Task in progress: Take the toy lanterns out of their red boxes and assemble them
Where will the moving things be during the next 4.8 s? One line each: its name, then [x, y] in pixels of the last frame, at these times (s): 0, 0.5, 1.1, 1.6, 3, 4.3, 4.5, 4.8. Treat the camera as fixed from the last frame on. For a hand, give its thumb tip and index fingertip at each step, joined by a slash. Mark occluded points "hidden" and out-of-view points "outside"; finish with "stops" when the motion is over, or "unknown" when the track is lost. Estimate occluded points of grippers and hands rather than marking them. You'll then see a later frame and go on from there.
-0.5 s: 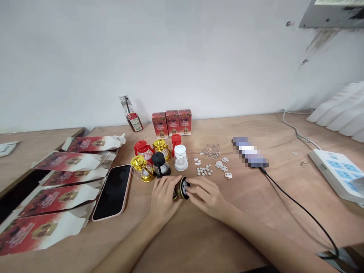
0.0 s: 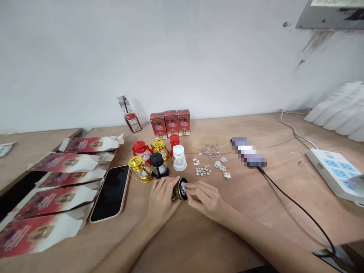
right hand: [190, 193]/[184, 197] [215, 163]/[213, 167] [189, 189]/[188, 188] [189, 189]/[186, 190] [190, 190]/[187, 195] [190, 192]/[185, 192] [189, 192]/[185, 192] [196, 184]/[194, 186]

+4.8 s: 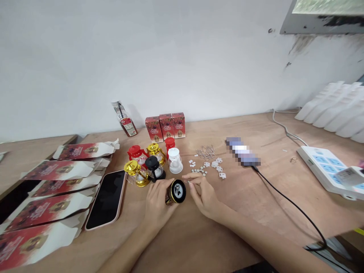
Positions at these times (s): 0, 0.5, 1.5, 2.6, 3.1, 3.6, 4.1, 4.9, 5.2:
bronze toy lantern: [175, 193] [171, 188] [180, 176] [173, 175] stops
left hand: [178, 193]/[175, 182] [173, 189]/[182, 183] [180, 188]/[186, 182] [207, 200]/[209, 193] [208, 201]/[211, 190] [208, 201]/[210, 188] [206, 183]/[197, 165] [206, 171]/[208, 162] [200, 168]/[202, 161]
right hand: [191, 186]/[189, 187] [186, 187]/[184, 189] [211, 158]/[204, 155] [201, 163]/[195, 167] [197, 164]/[191, 163] [194, 165]/[190, 162] [208, 164]/[202, 162] [209, 160]/[205, 161] [207, 163]/[201, 159]

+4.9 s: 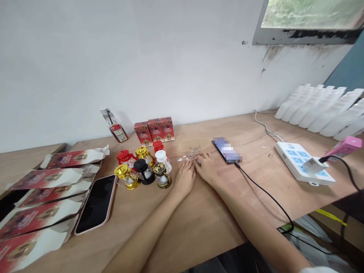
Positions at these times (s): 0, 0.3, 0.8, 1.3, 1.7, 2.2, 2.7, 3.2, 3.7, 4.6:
red lantern box: [167, 129] [167, 129] [167, 129] [167, 129] [167, 129] [168, 131] [200, 142] [185, 165] [181, 181] [176, 183]
left hand: [194, 171]/[196, 163] [188, 169]/[190, 162] [193, 179]/[190, 166] [198, 180]/[196, 167] [196, 174]/[191, 160] [196, 180]/[194, 160] [171, 194]/[171, 190] [160, 183]/[165, 172] [174, 202]/[170, 182] [170, 205]/[160, 181]
right hand: [196, 161]/[193, 161] [194, 163]/[189, 160] [190, 163]/[184, 158] [197, 155]/[195, 150] [171, 129]/[170, 118] [169, 134]/[170, 127] [213, 137]/[206, 137] [200, 159]/[197, 156] [201, 157]/[187, 160] [191, 167]/[190, 170]

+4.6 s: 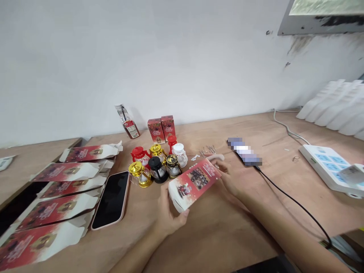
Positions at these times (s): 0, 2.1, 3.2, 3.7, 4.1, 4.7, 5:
red lantern box: [194, 184] [197, 188] [196, 179] [195, 169] [203, 178] [206, 179] [208, 176]
left hand: [188, 207]/[176, 181] [192, 208]/[176, 181] [172, 182]/[189, 187] [179, 181]/[190, 181] [187, 189]/[181, 177] [185, 190]/[179, 191] [186, 196]/[185, 197]
right hand: [210, 167]/[207, 171] [219, 155]/[217, 160] [246, 144]/[244, 143] [188, 209]/[194, 174] [189, 196]/[182, 185] [188, 200]/[186, 185] [192, 198]/[192, 184]

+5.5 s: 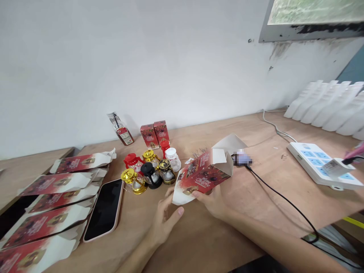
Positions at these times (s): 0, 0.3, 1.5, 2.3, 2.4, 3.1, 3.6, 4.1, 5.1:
red lantern box: [204, 174] [203, 172] [198, 168] [196, 188] [194, 214] outside [41, 208] [61, 181] [61, 181]
bronze toy lantern: [227, 159] [227, 159] [227, 159] [227, 159] [227, 159] [227, 159] [227, 159] [232, 154] [184, 180]
left hand: [183, 207]/[187, 196] [185, 205]/[191, 194] [196, 223]/[203, 203] [183, 229]/[192, 227] [183, 245]/[190, 244] outside [28, 221]/[32, 210] unknown
right hand: [191, 194]/[194, 178] [193, 191]/[199, 175] [203, 174]/[197, 170] [201, 193]/[194, 179] [196, 211]/[183, 196] [185, 211]/[184, 214] [215, 160]/[220, 149] [226, 158]/[223, 146] [202, 180]/[201, 185]

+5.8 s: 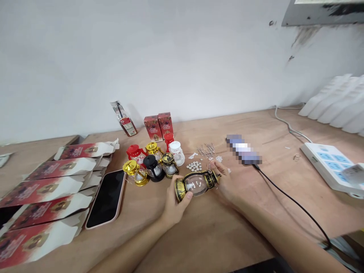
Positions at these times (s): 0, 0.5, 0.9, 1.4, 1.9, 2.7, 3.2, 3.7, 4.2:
bronze toy lantern: [195, 184] [199, 193] [193, 197] [186, 195] [185, 191] [187, 190] stops
left hand: [190, 190]/[185, 182] [197, 202]/[189, 187] [199, 201]/[193, 186] [195, 195]/[190, 182] [194, 191]/[190, 180] stops
right hand: [211, 161]/[209, 172] [229, 149]/[227, 154] [224, 148]/[223, 152] [200, 158]/[201, 155] [194, 191]/[191, 187] [213, 159]/[212, 161] [199, 159]/[194, 153] [199, 163]/[195, 162] [196, 163]/[195, 162]

